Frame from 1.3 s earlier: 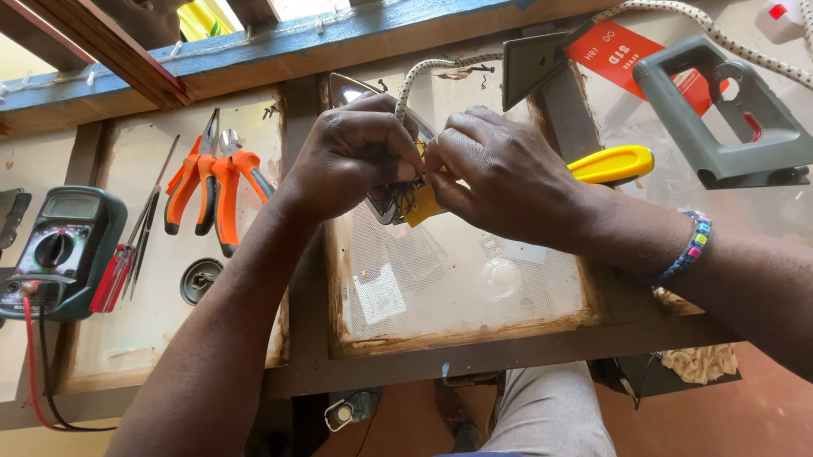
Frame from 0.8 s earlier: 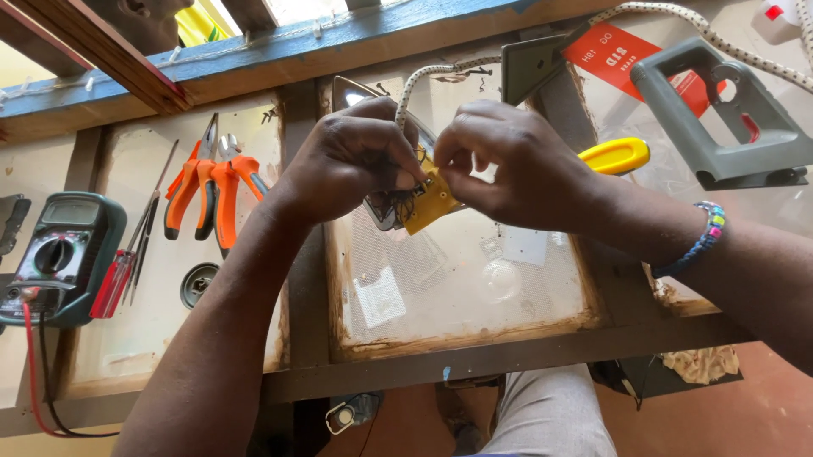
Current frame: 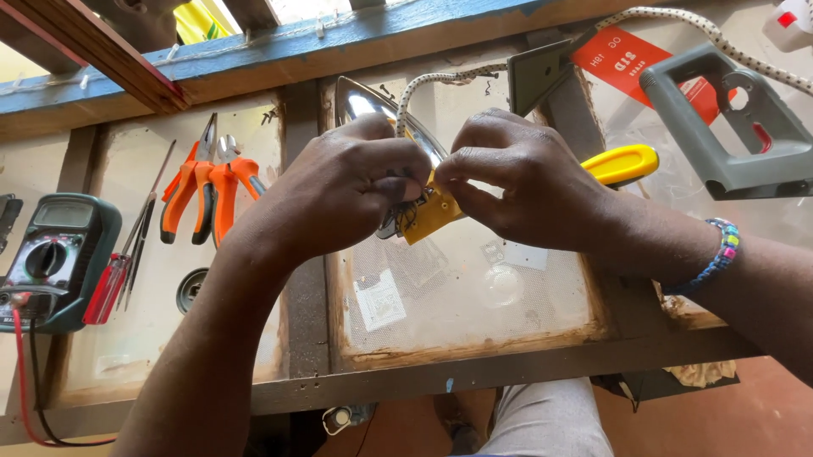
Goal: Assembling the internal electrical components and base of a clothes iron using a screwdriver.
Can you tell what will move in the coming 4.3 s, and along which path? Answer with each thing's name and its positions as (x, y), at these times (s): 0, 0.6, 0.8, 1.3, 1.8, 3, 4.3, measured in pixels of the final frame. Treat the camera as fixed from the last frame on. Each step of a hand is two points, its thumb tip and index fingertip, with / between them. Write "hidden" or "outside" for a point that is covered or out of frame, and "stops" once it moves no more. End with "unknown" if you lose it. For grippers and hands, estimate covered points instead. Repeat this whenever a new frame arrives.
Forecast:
left hand: (404, 179)/(422, 190) (399, 175)/(428, 186) (405, 176)/(426, 185) (407, 178)/(428, 188) (415, 201)/(419, 187) stops

